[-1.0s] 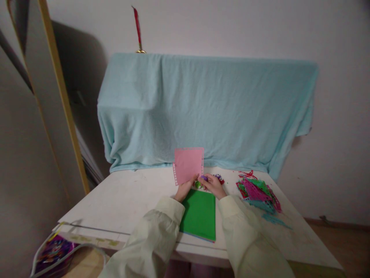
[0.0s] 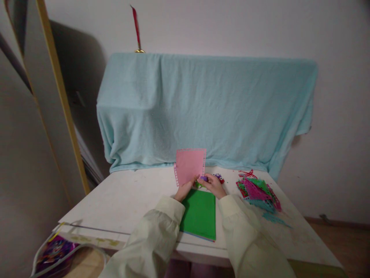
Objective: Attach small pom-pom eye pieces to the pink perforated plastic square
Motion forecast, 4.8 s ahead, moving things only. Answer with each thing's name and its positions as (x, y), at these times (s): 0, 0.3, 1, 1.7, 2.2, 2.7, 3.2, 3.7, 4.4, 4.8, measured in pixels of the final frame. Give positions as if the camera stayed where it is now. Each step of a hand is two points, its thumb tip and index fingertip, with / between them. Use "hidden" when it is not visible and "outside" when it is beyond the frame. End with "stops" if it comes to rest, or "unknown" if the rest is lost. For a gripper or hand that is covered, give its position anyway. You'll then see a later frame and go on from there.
small purple craft punch: (204, 179) (204, 179) (204, 177) (212, 173) (215, 172) (206, 177) (215, 172) (217, 173) (214, 175) (212, 180)
right hand: (200, 181)/(201, 181) (200, 182)/(202, 181) (202, 177)/(203, 180) (215, 168)/(211, 175) (219, 167)/(211, 172) (207, 174)/(204, 178) (218, 167)/(212, 174) (219, 166)/(214, 176) (217, 169)/(211, 180) (210, 174)/(211, 183)

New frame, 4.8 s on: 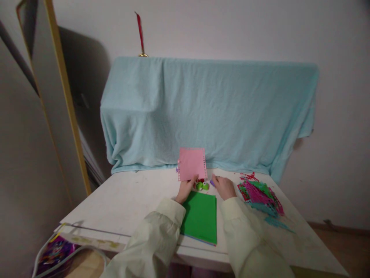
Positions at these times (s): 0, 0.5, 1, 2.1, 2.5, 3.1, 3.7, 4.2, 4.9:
small purple craft punch: (213, 182) (213, 181) (213, 180) (204, 178) (208, 176) (209, 174) (204, 177) (206, 175) (208, 177)
left hand: (197, 176)/(197, 184) (196, 176)/(197, 183) (196, 176)/(197, 185) (199, 177)/(200, 184) (202, 179)/(203, 179) (197, 175)/(200, 181) (197, 175)/(198, 181) (198, 176)/(199, 185) (200, 178)/(200, 190)
right hand: (212, 176)/(213, 185) (207, 183)/(212, 188) (215, 172)/(212, 184) (206, 178)/(204, 176) (209, 175)/(208, 172) (210, 175)/(208, 172) (204, 181)/(205, 175) (205, 179)/(206, 174) (207, 177)/(206, 176)

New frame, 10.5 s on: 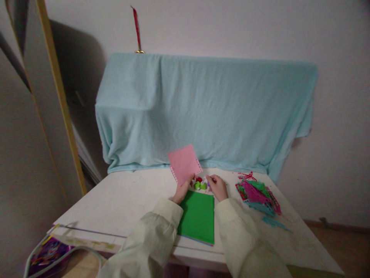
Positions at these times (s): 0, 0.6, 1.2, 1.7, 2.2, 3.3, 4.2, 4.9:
small lime green craft punch: (197, 185) (197, 185) (197, 185) (196, 186) (204, 176) (201, 177) stops
right hand: (208, 176)/(208, 182) (205, 181)/(205, 184) (202, 185)/(201, 181) (197, 191)/(194, 183) (202, 178)/(203, 173) (200, 182)/(201, 175) stops

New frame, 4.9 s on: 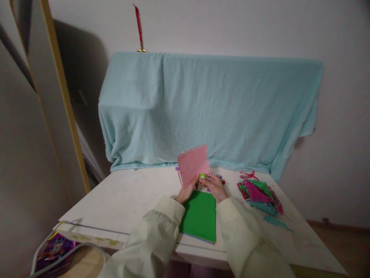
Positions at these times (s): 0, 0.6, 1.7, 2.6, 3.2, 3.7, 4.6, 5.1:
pink paper square with punched edges: (193, 164) (194, 164) (195, 164) (195, 163) (189, 160) stops
small lime green craft punch: (203, 177) (203, 177) (205, 177) (205, 176) (204, 176) (214, 176) stops
left hand: (197, 175)/(198, 185) (198, 178)/(200, 188) (200, 178)/(202, 189) (200, 177)/(200, 183) (195, 173)/(197, 177) stops
right hand: (201, 180)/(202, 176) (200, 179)/(202, 178) (203, 178)/(203, 181) (203, 177)/(204, 178) (207, 173)/(203, 175) (214, 171)/(211, 178) (221, 167)/(212, 177) (219, 169)/(214, 182)

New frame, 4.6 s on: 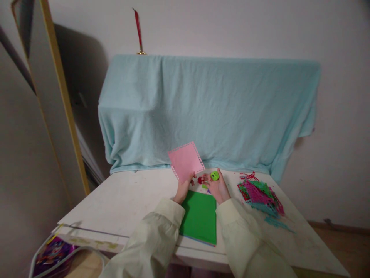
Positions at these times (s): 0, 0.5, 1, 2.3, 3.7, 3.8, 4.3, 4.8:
pink paper square with punched edges: (186, 161) (186, 161) (187, 161) (187, 161) (190, 163) (190, 164) (191, 164) (197, 165)
small lime green craft punch: (215, 176) (215, 177) (215, 178) (216, 178) (203, 177) stops
right hand: (220, 168)/(212, 178) (219, 170)/(214, 183) (218, 170)/(214, 183) (218, 170)/(214, 183) (201, 182)/(202, 177) stops

